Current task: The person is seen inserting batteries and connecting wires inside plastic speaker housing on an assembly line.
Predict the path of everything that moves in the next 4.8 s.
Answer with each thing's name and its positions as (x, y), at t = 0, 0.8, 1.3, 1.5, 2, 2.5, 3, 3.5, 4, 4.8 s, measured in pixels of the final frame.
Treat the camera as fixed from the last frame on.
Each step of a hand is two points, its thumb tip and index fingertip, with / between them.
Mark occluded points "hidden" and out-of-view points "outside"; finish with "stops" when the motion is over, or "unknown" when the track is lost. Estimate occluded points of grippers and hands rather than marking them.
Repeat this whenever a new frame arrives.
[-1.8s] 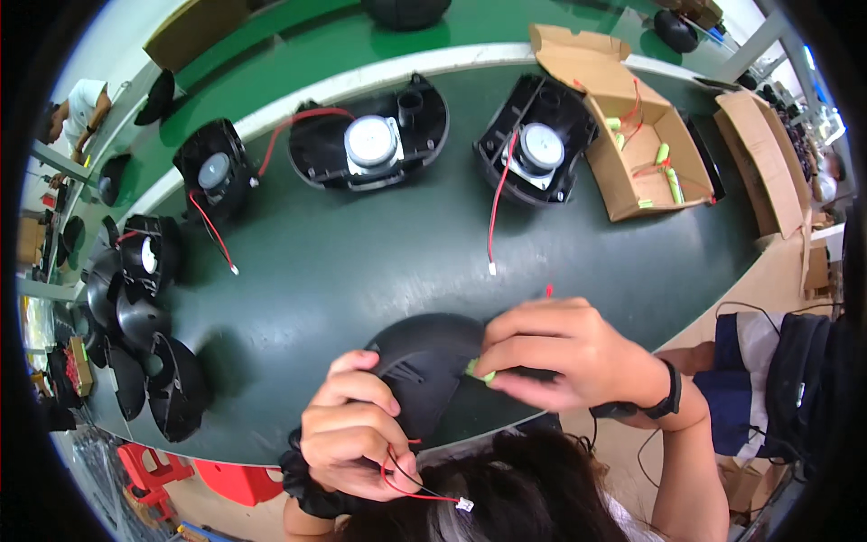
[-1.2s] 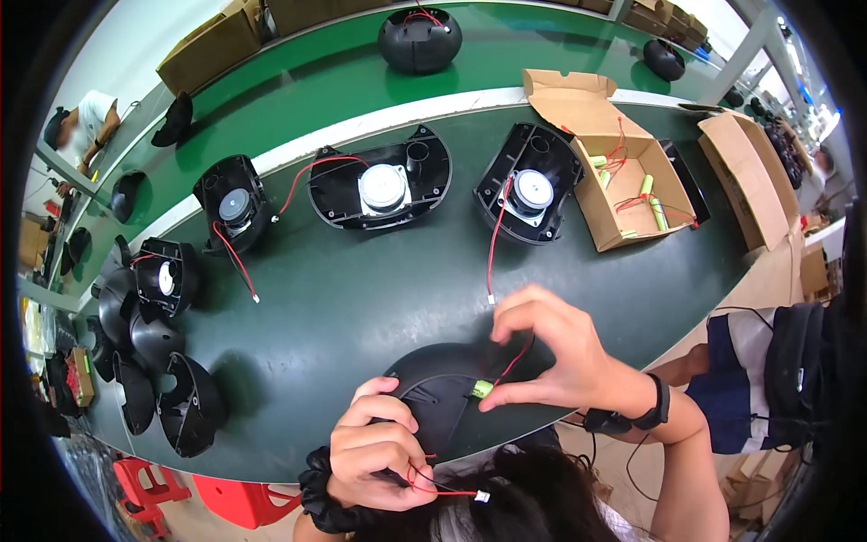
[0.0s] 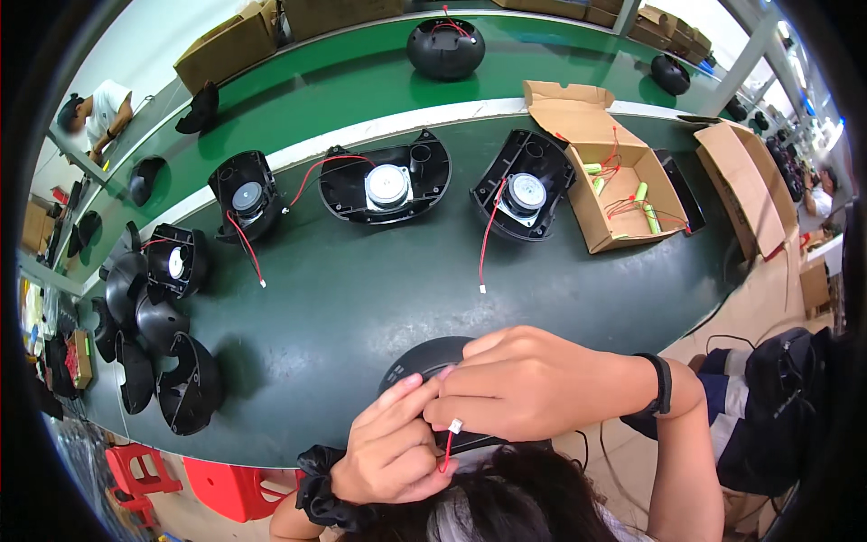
black speaker housing half with wire: (423, 373) (416, 389) (317, 419) (293, 421) (270, 420) (259, 431) (290, 385) (297, 379) (331, 377) (357, 384)
green battery with red lead: hidden hidden hidden hidden hidden (262, 405) (302, 356) (313, 352) (359, 351) hidden
black housing cover half: (190, 383) (190, 383) (190, 383) (190, 383) (190, 383) (177, 304) (358, 329) (417, 384) (431, 386) (432, 381)
left hand: (453, 443)/(420, 455) (440, 458)/(411, 476) (359, 464)/(344, 485) (327, 464)/(318, 483) (310, 459)/(305, 481) (299, 462)/(297, 484) (324, 427)/(319, 447) (326, 422)/(318, 443) (372, 430)/(355, 453) (429, 453)/(387, 468)
right hand: (470, 428)/(468, 412) (461, 388)/(429, 346) (360, 401)/(313, 374) (327, 403)/(284, 379) (201, 368)/(200, 317) (254, 255)/(204, 236) (394, 392)/(388, 279) (490, 411)/(421, 397) (484, 438)/(464, 394) (457, 446)/(416, 324)

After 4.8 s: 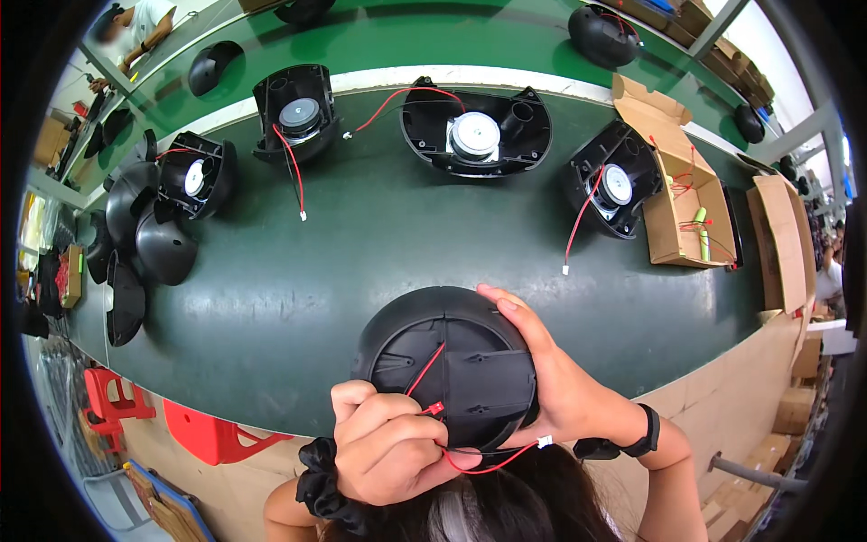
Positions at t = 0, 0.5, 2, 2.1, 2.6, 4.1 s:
black speaker housing half with wire: (400, 355) (409, 359) (392, 369) (383, 362) outside (503, 10)
black housing cover half: (490, 366) (493, 372) (472, 376) (480, 369) outside (539, 21)
black speaker housing half with wire: (305, 8) (305, 8) (305, 8) (305, 8) (305, 8) outside
left hand: (468, 445)/(423, 459) (473, 460)/(412, 460) (427, 450)/(351, 301) (386, 462)/(242, 312) (335, 373)/(325, 347) (335, 374)/(327, 359)
right hand: (491, 437)/(495, 300) (523, 355)/(504, 307) (486, 430)/(413, 295) (493, 437)/(429, 256) (464, 4)/outside outside

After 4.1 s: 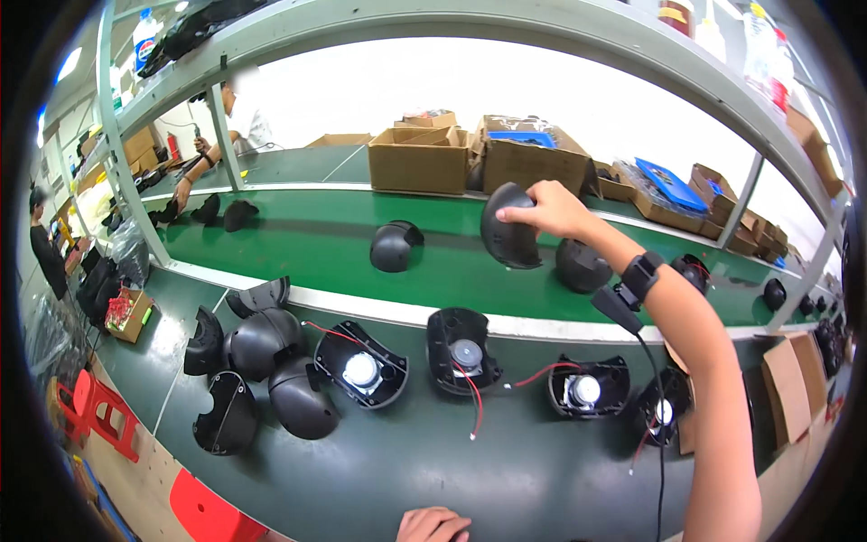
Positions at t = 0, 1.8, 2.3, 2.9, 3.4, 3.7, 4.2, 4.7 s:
black speaker housing half with wire: (509, 226) (504, 529) (542, 505) (540, 506) (540, 516) (537, 531) (537, 538) (545, 536)
green battery with red lead: (723, 409) (723, 409) (717, 410) (792, 356) (638, 498) (585, 515) (572, 523) (575, 524)
left hand: (464, 535)/(466, 525) outside/(531, 538) outside/(563, 539) outside outside outside outside outside
right hand: (501, 215)/(531, 222) (625, 523)/(632, 492) (721, 408)/(717, 406) (788, 363)/(795, 353) (642, 506)/(631, 483) (594, 518)/(600, 499) (575, 528)/(583, 506) (586, 530)/(582, 496)

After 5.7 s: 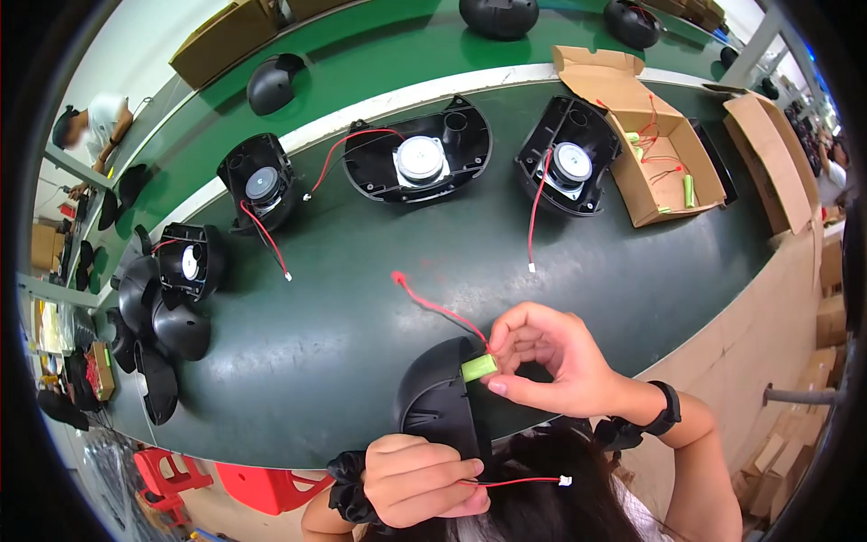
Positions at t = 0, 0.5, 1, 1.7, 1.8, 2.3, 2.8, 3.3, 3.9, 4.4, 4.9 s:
black speaker housing half with wire: (436, 401) (407, 420) (373, 436) (428, 405) (435, 403) (455, 408) (462, 413) (395, 418) (255, 374) (199, 382) (231, 423)
green battery with red lead: (478, 367) (491, 372) (477, 384) (467, 385) (470, 381) (486, 390) (493, 392) (429, 380) (323, 338) (310, 340) (281, 352)
black housing cover half: (275, 83) (275, 83) (275, 83) (275, 83) (275, 83) (275, 83) (275, 83) (275, 83) (275, 83) (332, 65) (238, 60)
left hand: (487, 483)/(467, 482) (503, 472)/(491, 468) (484, 473)/(469, 474) (491, 480)/(472, 477) (491, 478)/(472, 475) (495, 485)/(489, 478) (494, 486)/(487, 480) (469, 465)/(456, 473) (402, 440)/(357, 428) (386, 437)/(351, 423) (343, 403)/(336, 410)
right hand: (491, 383)/(496, 360) (493, 379)/(490, 346) (502, 395)/(446, 350) (500, 416)/(491, 395) (516, 438)/(502, 421) (508, 409)/(469, 368) (489, 408)/(449, 375) (439, 396)/(391, 372) (270, 28)/(304, 13) (341, 69)/(362, 43) (417, 55)/outside

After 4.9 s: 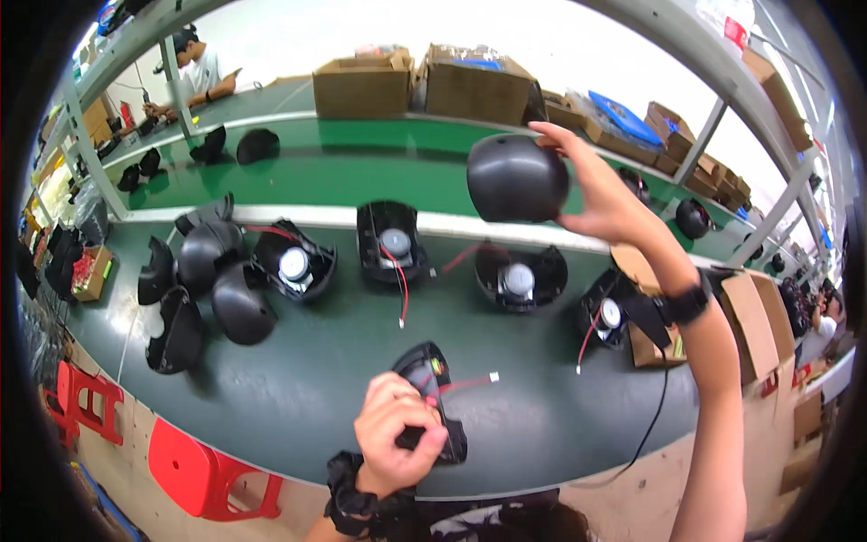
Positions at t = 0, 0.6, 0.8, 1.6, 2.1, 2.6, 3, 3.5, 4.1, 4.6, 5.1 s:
black speaker housing half with wire: (427, 393) (461, 401) (477, 405) (479, 416) (456, 433) (497, 160) (498, 169) (525, 165) stops
green battery with red lead: (436, 366) (487, 381) hidden hidden hidden hidden hidden hidden hidden hidden hidden
black housing cover half: (518, 179) (513, 424) (521, 421) (520, 424) (515, 439) (529, 166) (528, 173) (554, 176) stops
black speaker housing half with wire: (520, 278) (520, 278) (520, 278) (520, 278) (520, 278) (520, 278) (520, 278) (525, 300) (525, 431) (528, 439) (538, 415)
left hand: (445, 422)/(429, 428) (492, 438)/(479, 440) (509, 445)/(500, 442) (493, 442)/(477, 398) (400, 438)/(387, 375) (322, 431)/(313, 394) (330, 419)/(321, 392) (344, 411)/(337, 396) (493, 484)/(521, 473) (542, 510)/(541, 459) (532, 479)/(543, 449)
right hand: (562, 217)/(536, 134) (548, 453)/(534, 423) (535, 470)/(547, 381) (558, 447)/(544, 369) (538, 467)/(482, 365) (513, 176)/(535, 143) (523, 195)/(552, 169) (540, 285)/(513, 277) (556, 433)/(549, 407) (583, 442)/(563, 452) (581, 454)/(580, 448)

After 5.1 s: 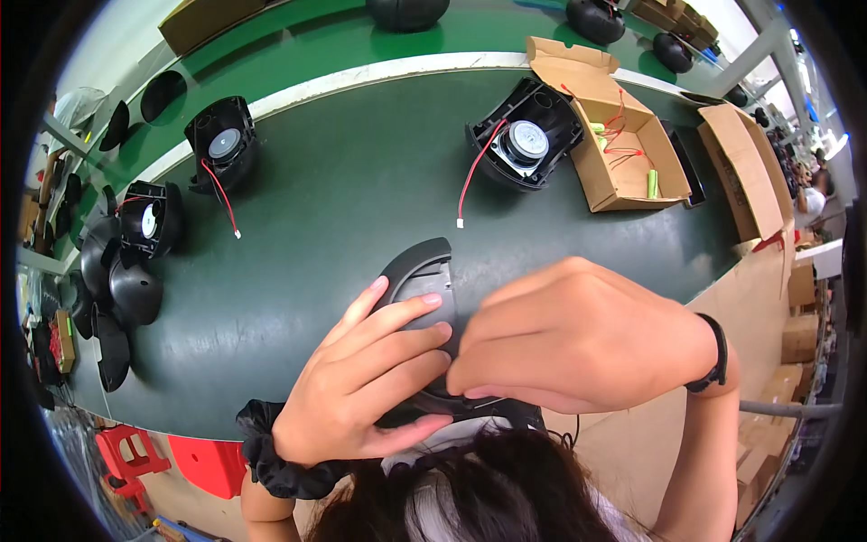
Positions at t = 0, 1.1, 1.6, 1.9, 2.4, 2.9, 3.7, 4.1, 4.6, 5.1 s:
black speaker housing half with wire: (417, 318) (425, 308) (395, 322) (404, 320) (420, 329) (422, 327) (412, 323) (402, 330) (403, 367) (343, 373)
green battery with red lead: (652, 183) (652, 183) (559, 281) (466, 307) (463, 315) (471, 309) (461, 311) (450, 322) (461, 359) hidden
left hand: (441, 411)/(438, 370) (446, 409)/(435, 403) (441, 415)/(377, 413) (402, 380)/(381, 407) (416, 393)/(390, 422) (420, 396)/(396, 421) (409, 396)/(385, 418) (385, 394)/(363, 419) (367, 403)/(336, 429) (334, 424)/(312, 453)
right hand: (486, 386)/(481, 377) (656, 167)/(664, 167) (590, 289)/(596, 259) (493, 322)/(512, 302) (474, 320)/(487, 309) (482, 304)/(494, 304) (465, 335)/(489, 307) (455, 339)/(487, 318) (468, 372)/(418, 265) (388, 362)/(353, 308)

